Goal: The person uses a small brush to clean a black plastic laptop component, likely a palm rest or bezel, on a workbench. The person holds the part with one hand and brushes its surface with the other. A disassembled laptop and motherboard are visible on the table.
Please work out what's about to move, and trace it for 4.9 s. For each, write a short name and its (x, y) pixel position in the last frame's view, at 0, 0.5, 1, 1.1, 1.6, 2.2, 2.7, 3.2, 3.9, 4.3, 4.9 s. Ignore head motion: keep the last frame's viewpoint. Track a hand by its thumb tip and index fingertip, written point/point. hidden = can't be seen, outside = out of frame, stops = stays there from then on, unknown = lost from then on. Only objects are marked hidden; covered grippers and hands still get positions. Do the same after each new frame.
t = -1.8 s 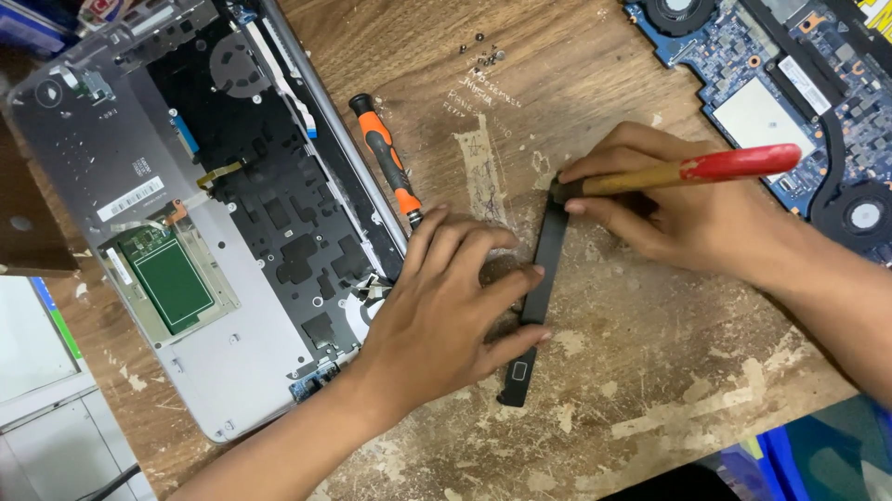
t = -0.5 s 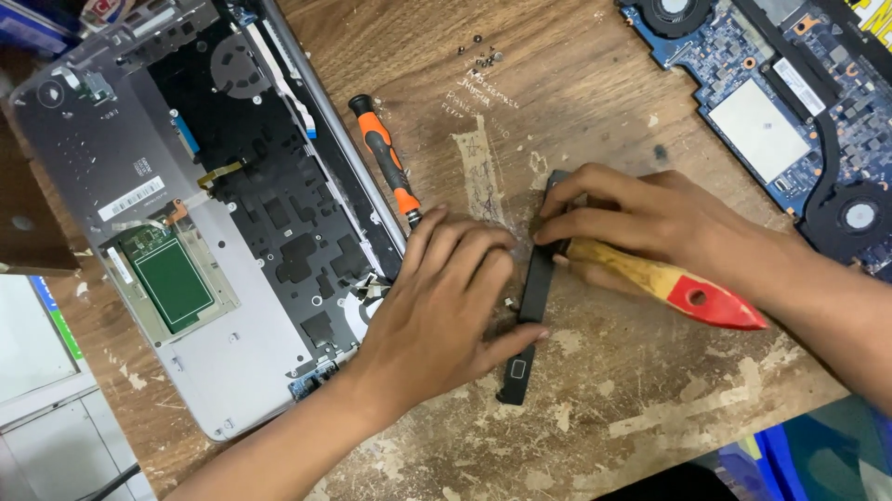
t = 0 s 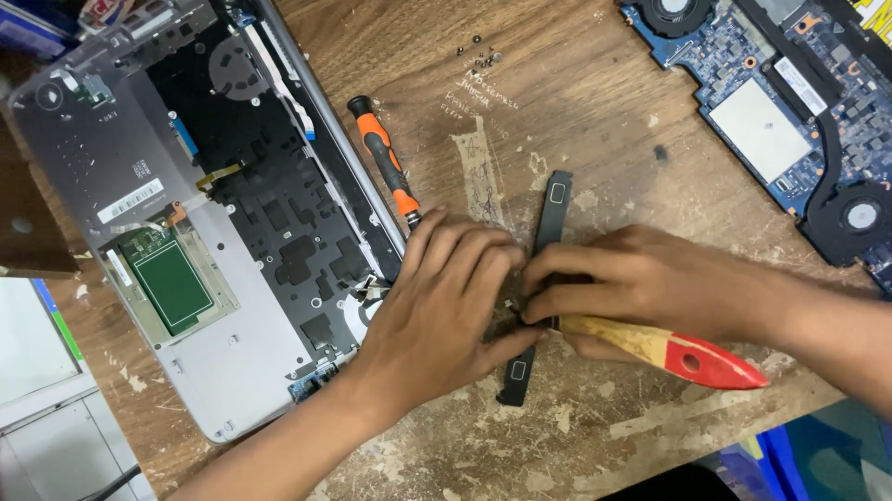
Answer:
wooden brush with red-tipped handle: (648, 345) (644, 349) (647, 343) (659, 330) (649, 351) (658, 344) (701, 243) (723, 207) (705, 236) (686, 278) (675, 319)
left hand: (547, 341)/(517, 258) (545, 340)/(540, 248) (552, 361)/(542, 246) (553, 362)/(541, 249) (550, 366)/(528, 274) (549, 368)/(523, 287) (551, 367)/(527, 287) (552, 367)/(531, 283) (551, 366)/(529, 285) (551, 367)/(530, 284) (550, 367)/(525, 289)
right hand: (553, 334)/(537, 318) (555, 347)/(536, 327) (567, 349)/(554, 329) (578, 334)/(558, 327) (560, 344)/(548, 335) (569, 331)/(562, 325) (598, 247)/(580, 234) (606, 204)/(587, 207) (593, 258)/(581, 244) (585, 299)/(569, 285) (580, 320)/(569, 315)

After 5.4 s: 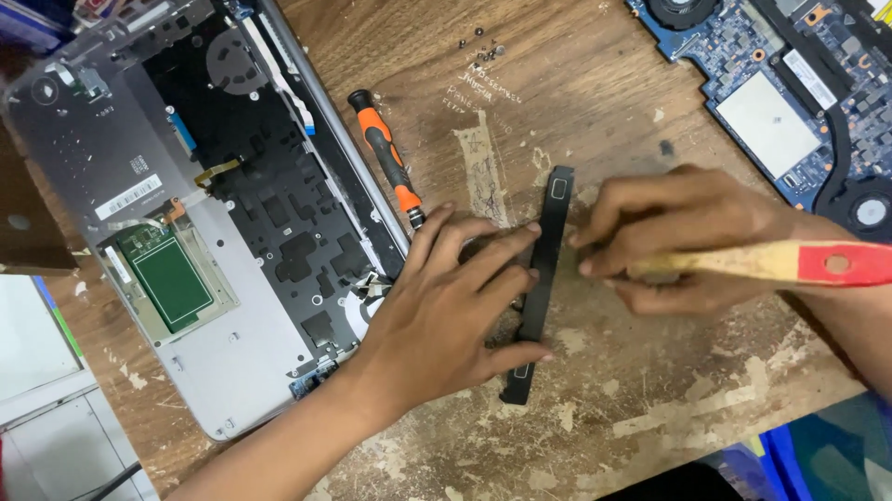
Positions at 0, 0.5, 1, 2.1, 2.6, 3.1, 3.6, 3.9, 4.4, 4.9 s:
wooden brush with red-tipped handle: (739, 262) (715, 208) (705, 220) (694, 258) (694, 253) (693, 254) (683, 287) (690, 266) (680, 297) (672, 320)
right hand: (606, 291)/(591, 273) (593, 213)/(585, 197) (589, 233)/(581, 218) (590, 281)/(563, 262) (588, 269)/(573, 256) (588, 265)/(565, 251) (591, 287)/(570, 274) (586, 284)/(570, 266) (584, 278)/(569, 276) (575, 317)/(584, 319)

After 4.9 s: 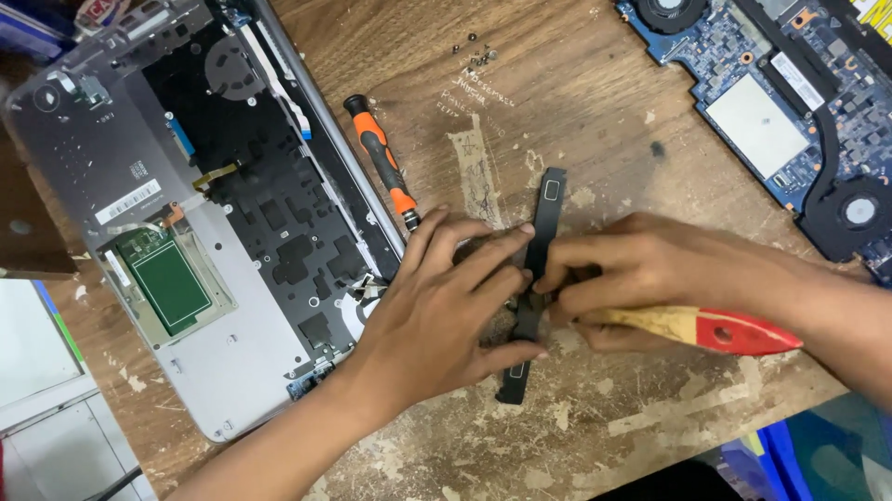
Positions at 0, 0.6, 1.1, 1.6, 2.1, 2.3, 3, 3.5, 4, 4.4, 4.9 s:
wooden brush with red-tipped handle: (666, 321) (669, 319) (673, 305) (693, 243) (691, 194) (691, 196) (677, 293) (683, 260) (625, 247) (606, 236) (603, 202)
long black plastic strip: (532, 287) (533, 287) (533, 287) (534, 287) (535, 284) (536, 286) (533, 295) (538, 291) (502, 299) (489, 244) (482, 251)
left hand: (545, 362)/(519, 288) (546, 363)/(521, 291) (547, 363)/(517, 291) (547, 360)/(521, 291) (547, 331)/(529, 283) (501, 305)/(552, 276) (518, 302)/(523, 283) (525, 295)/(530, 277) (498, 289)/(501, 254) (480, 232)/(489, 178) (512, 282)/(474, 180)
right hand: (572, 319)/(580, 321) (572, 314)/(576, 315) (587, 297)/(585, 299) (586, 248)/(578, 230) (590, 176)/(587, 160) (590, 187)/(586, 168) (575, 272)/(576, 269) (592, 258)/(567, 264) (543, 265)/(527, 244) (522, 274)/(513, 257) (509, 253)/(506, 236)

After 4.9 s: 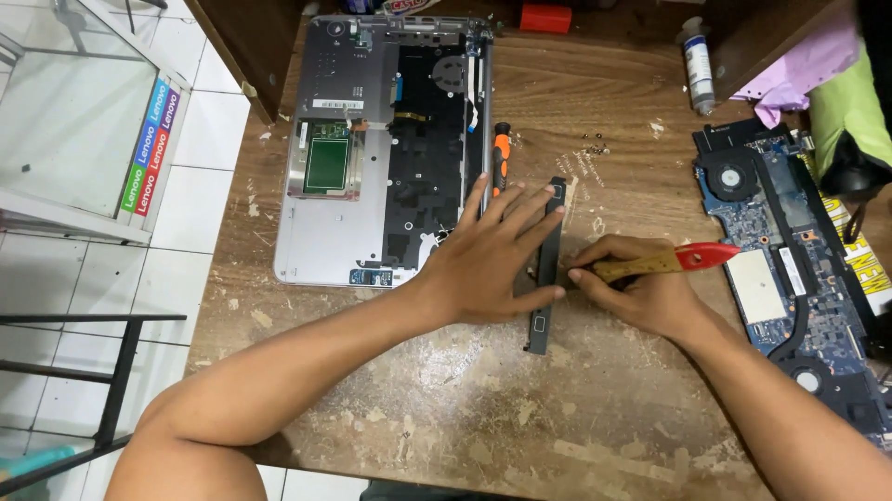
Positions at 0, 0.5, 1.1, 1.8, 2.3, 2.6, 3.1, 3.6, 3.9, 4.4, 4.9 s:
wooden brush with red-tipped handle: (651, 264) (656, 261) (651, 264) (646, 270) (636, 265) (639, 261) (642, 260) (650, 248) (648, 238) stops
long black plastic strip: (548, 266) (538, 282) (540, 258) (539, 252) (540, 246) stops
left hand: (564, 296)/(561, 213) (539, 386)/(548, 240) (551, 368)/(543, 240) (549, 363)/(546, 236) (552, 353)/(547, 235) (552, 353)/(548, 235) (554, 352)/(549, 236) (555, 351)/(548, 234) (555, 350)/(547, 235) (555, 349)/(550, 231) (555, 347)/(552, 223)
right hand: (563, 279)/(565, 266) (572, 277)/(573, 266) (572, 286)/(570, 262) (572, 293)/(561, 276) (566, 307)/(556, 278) (568, 302)/(562, 276) (570, 295)/(565, 268) (574, 267)/(575, 241) (574, 262)/(572, 241) (578, 260)/(573, 233) (578, 264)/(566, 241)

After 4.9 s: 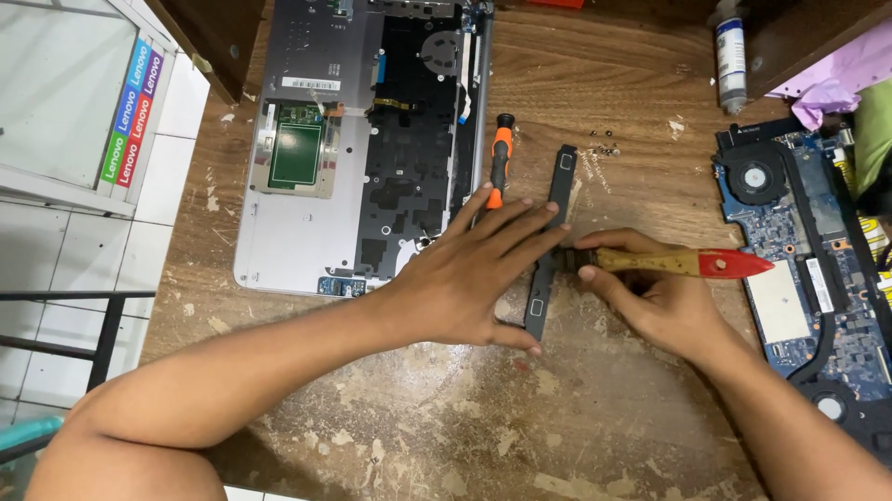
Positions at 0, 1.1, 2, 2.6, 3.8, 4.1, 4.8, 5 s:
wooden brush with red-tipped handle: (663, 260) (663, 243) (662, 255) (665, 246) (648, 306) (647, 318) (650, 309) (635, 327)
left hand: (543, 357)/(567, 228) (537, 361)/(545, 247) (537, 358)/(544, 255) (539, 361)/(556, 228) (540, 361)/(559, 231) stops
right hand: (585, 275)/(578, 249) (660, 222)/(662, 251) (652, 232)/(655, 258) (655, 220)/(649, 244) (595, 291)/(632, 315) (591, 306)/(622, 328) (590, 308)/(620, 326) (580, 324)/(614, 342)

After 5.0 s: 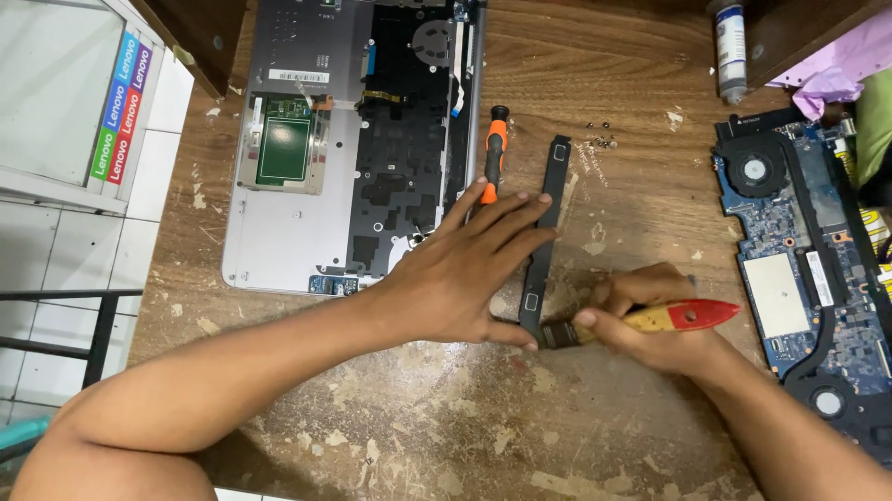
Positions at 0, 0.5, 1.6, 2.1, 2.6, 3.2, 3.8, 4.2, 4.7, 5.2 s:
wooden brush with red-tipped handle: (636, 323) (642, 312) (654, 285) (649, 275) (632, 270) (647, 249) (645, 254) (643, 254) (642, 254) (647, 261)
right hand: (579, 320)/(614, 338) (585, 303)/(612, 321) (608, 267)/(631, 291) (611, 262)/(625, 280) (594, 261)/(592, 252) (618, 243)/(621, 235) (620, 249)/(620, 246) (613, 252)/(614, 247) (615, 249)/(618, 248) (622, 252)/(632, 259)

